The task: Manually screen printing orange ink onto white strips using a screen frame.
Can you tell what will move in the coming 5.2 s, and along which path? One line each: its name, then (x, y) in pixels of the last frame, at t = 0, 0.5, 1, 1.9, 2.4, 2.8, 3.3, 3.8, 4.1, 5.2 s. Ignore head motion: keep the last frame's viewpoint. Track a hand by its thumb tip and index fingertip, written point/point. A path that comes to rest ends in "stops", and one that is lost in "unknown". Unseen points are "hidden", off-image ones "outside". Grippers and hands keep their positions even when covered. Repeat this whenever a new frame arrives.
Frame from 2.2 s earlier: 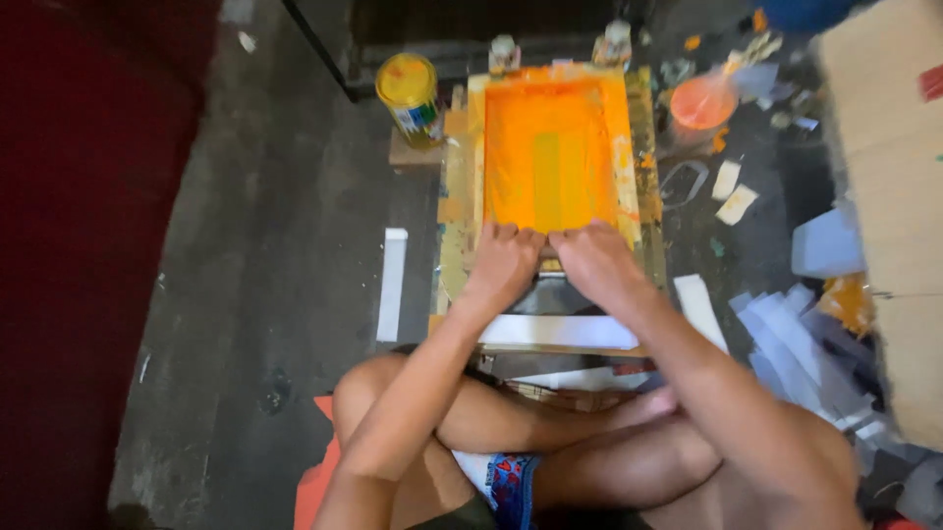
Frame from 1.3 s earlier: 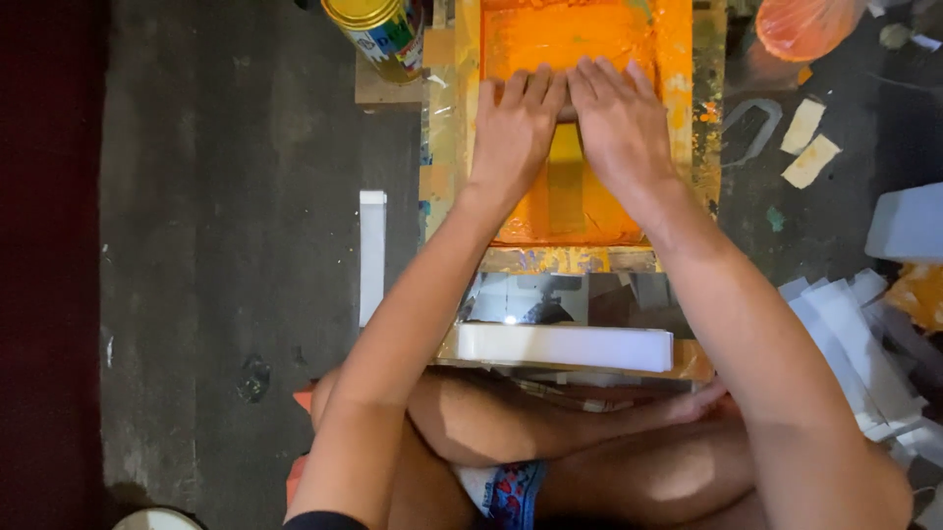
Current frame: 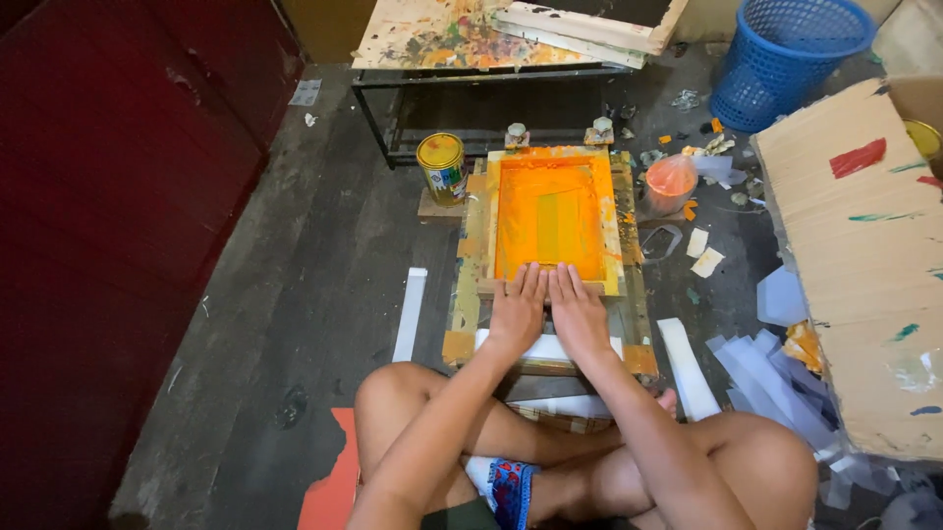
wooden squeegee: (545, 287) (543, 287) (541, 288) (537, 213) (539, 217) (546, 265) (547, 293) (542, 294) (542, 293) (538, 285)
left hand: (541, 310)/(543, 273) (539, 314)/(543, 272) (537, 304)/(542, 271) (526, 211)/(530, 189) (525, 215)/(530, 200) (524, 264)/(530, 270) (539, 311)/(541, 284) (541, 322)/(544, 283) (541, 322)/(542, 284) (526, 282)/(538, 273)
right hand: (565, 300)/(551, 272) (561, 302)/(549, 273) (556, 294)/(548, 271) (546, 208)/(540, 189) (552, 213)/(542, 203) (567, 263)/(554, 272) (565, 300)/(551, 282) (557, 315)/(550, 282) (553, 319)/(549, 281) (554, 289)/(543, 280)

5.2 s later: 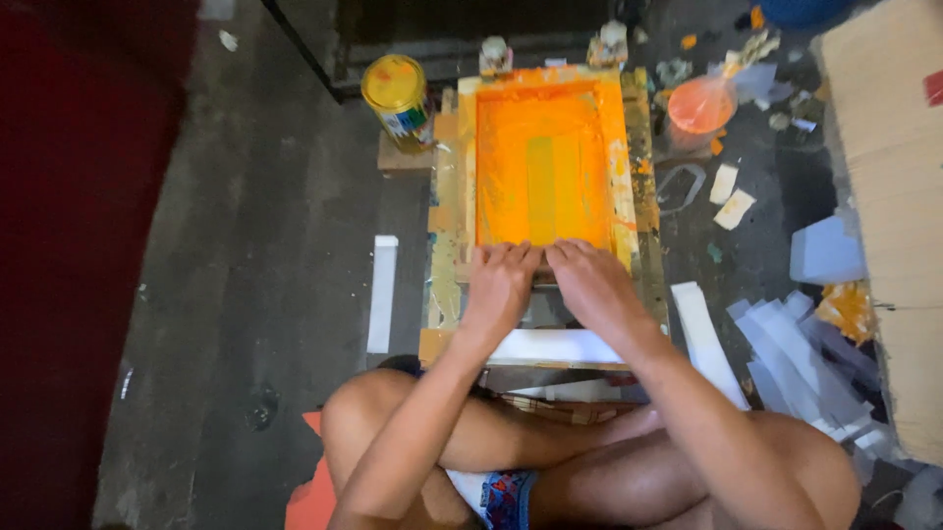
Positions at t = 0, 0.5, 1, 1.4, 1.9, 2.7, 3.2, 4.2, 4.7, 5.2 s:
wooden squeegee: (542, 262) (539, 163) (544, 173) (548, 233) (553, 263) (551, 271) (549, 267) (542, 189) (542, 154) (553, 226)
left hand: (527, 262)/(542, 249) (525, 164)/(531, 137) (527, 173)/(533, 154) (521, 236)/(530, 240) (536, 276)/(548, 253) (543, 295)/(550, 252) (542, 293)/(547, 251) (525, 185)/(539, 173) (529, 152)/(530, 134) (534, 231)/(534, 231)
right hand: (563, 265)/(548, 251) (551, 164)/(544, 135) (560, 176)/(550, 151) (582, 239)/(558, 233) (581, 277)/(566, 258) (572, 292)/(565, 265) (563, 292)/(562, 264) (558, 196)/(547, 174) (554, 152)/(547, 130) (581, 229)/(566, 228)

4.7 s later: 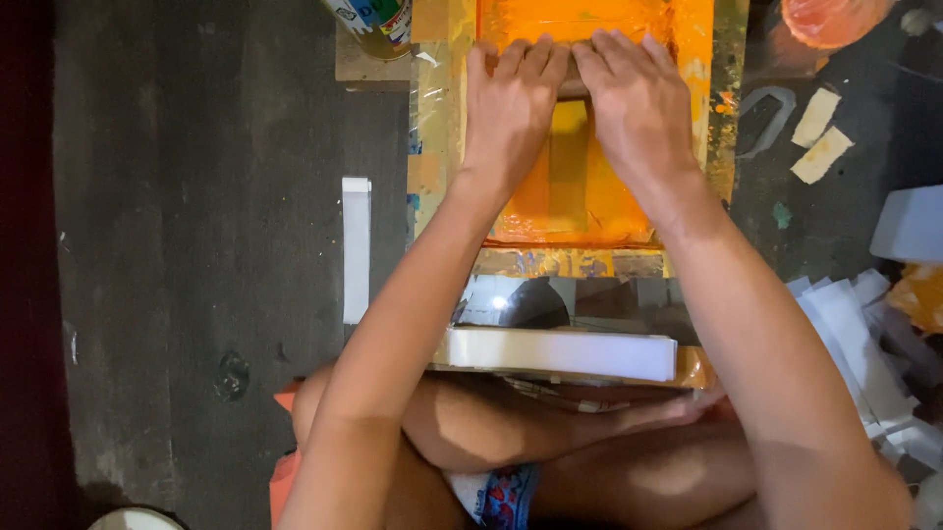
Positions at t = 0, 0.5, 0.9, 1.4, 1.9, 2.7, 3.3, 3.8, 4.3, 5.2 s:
wooden squeegee: (572, 81) (579, 193) (578, 237) (586, 259) (585, 253) (580, 256) (570, 91) (582, 111) (584, 220) (583, 255)
left hand: (551, 77)/(556, 48) (552, 196)/(552, 196) (554, 242)/(556, 234) (580, 291)/(584, 236) (576, 282)/(583, 231) (563, 275)/(579, 235) (557, 88)/(560, 45) (556, 94)/(563, 102) (545, 216)/(548, 226) (571, 277)/(578, 232)
right hand: (591, 79)/(582, 42) (619, 202)/(597, 196) (617, 255)/(594, 239) (606, 288)/(603, 238) (602, 285)/(600, 238) (612, 253)/(597, 227) (592, 91)/(582, 47) (604, 102)/(585, 85) (609, 245)/(605, 237) (598, 283)/(593, 232)

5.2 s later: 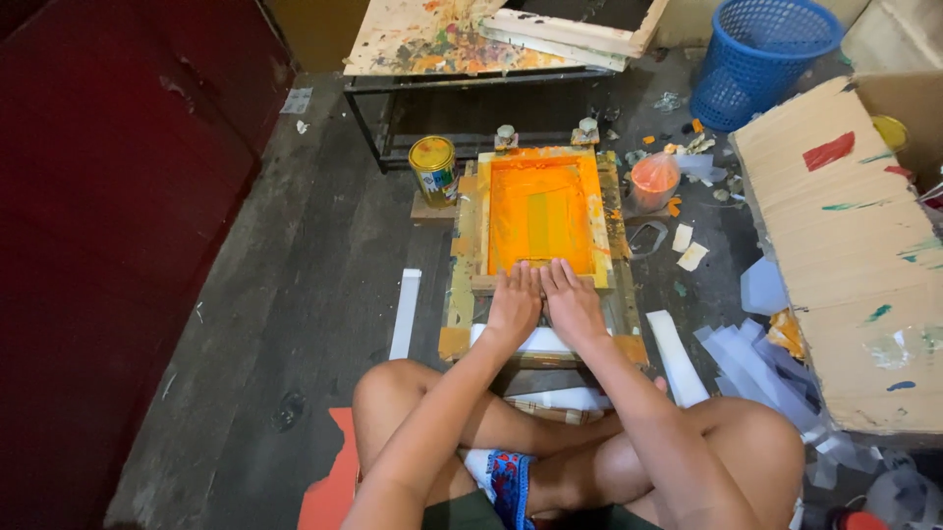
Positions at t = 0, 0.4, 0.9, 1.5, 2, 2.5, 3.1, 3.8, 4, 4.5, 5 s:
wooden squeegee: (538, 281) (535, 280) (532, 279) (532, 265) (522, 192) (526, 231) (533, 274) stops
left hand: (532, 295)/(534, 268) (529, 297)/(531, 266) (530, 300)/(528, 266) (528, 263)/(532, 254) (513, 199)/(514, 178) (514, 233)/(523, 223) (516, 282)/(526, 272) (535, 314)/(533, 273) stops
right hand: (549, 300)/(542, 267) (546, 299)/(540, 266) (548, 292)/(538, 266) (548, 269)/(538, 265) (527, 192)/(524, 178) (541, 232)/(529, 225) (553, 276)/(536, 266) (553, 305)/(543, 271) (551, 304)/(543, 271) (549, 305)/(541, 271) (543, 299)/(539, 270)

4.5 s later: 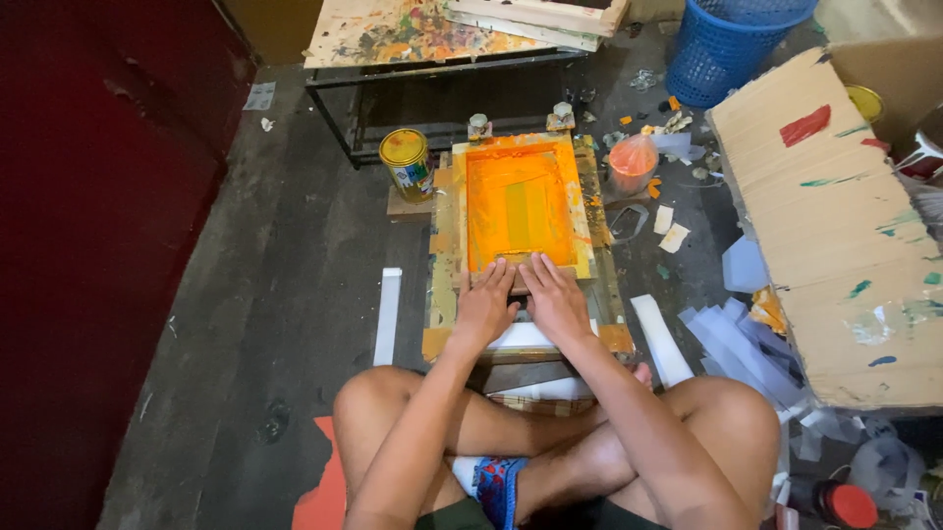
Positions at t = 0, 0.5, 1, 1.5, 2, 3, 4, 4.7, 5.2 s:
wooden squeegee: (517, 278) (513, 274) (515, 278) (590, 231) (591, 238) (576, 230) stops
white strip: hidden hidden hidden hidden hidden (548, 303) (512, 361) (416, 316) (403, 312)
left hand: (516, 305)/(511, 267) (514, 301)/(510, 266) (476, 268)/(469, 254) (477, 298)/(472, 273) (479, 298)/(471, 270) (474, 283)/(461, 262) (467, 286)/(463, 267) (400, 336)/(408, 335) (385, 367)/(385, 366)
right hand: (531, 299)/(520, 265) (524, 293)/(518, 263) (523, 283)/(515, 263) (579, 233)/(606, 233) (581, 238)/(612, 234) (537, 307)/(544, 302) (514, 389)/(513, 382) (395, 270)/(396, 265) (400, 254)/(396, 255)

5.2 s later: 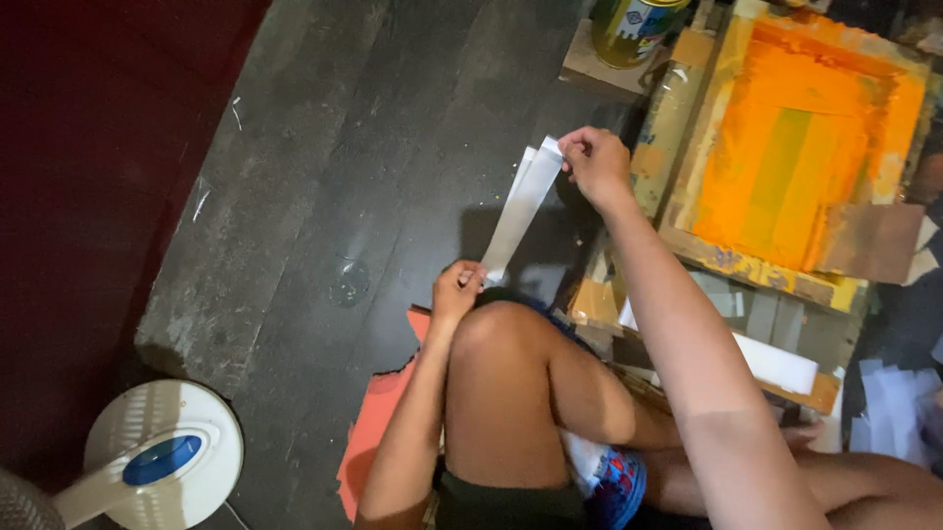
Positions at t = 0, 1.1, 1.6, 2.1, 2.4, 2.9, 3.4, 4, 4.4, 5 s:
white strip: (522, 211) (514, 223) (511, 228) (509, 218) (508, 203) stops
white strip: (751, 356) (751, 356) (751, 356) (751, 356) (751, 356) (751, 356) (700, 352) (709, 361) stops
left hand: (482, 274)/(481, 270) (513, 275)/(486, 247) (510, 273)/(489, 254) (503, 261)/(482, 249) (480, 241)/(470, 234) (628, 326)/(632, 294) (632, 342)/(644, 315) (664, 338)/(660, 336) (663, 333)/(664, 331) (660, 329)/(677, 331)
right hand: (568, 148)/(561, 147) (548, 163)/(551, 159) (545, 164)/(550, 163) (537, 150)/(543, 141) (572, 178)/(579, 164) (795, 364)/(808, 355) (723, 378)/(733, 367) (736, 381)/(743, 376) (751, 377)/(753, 378) (734, 382)/(747, 380)

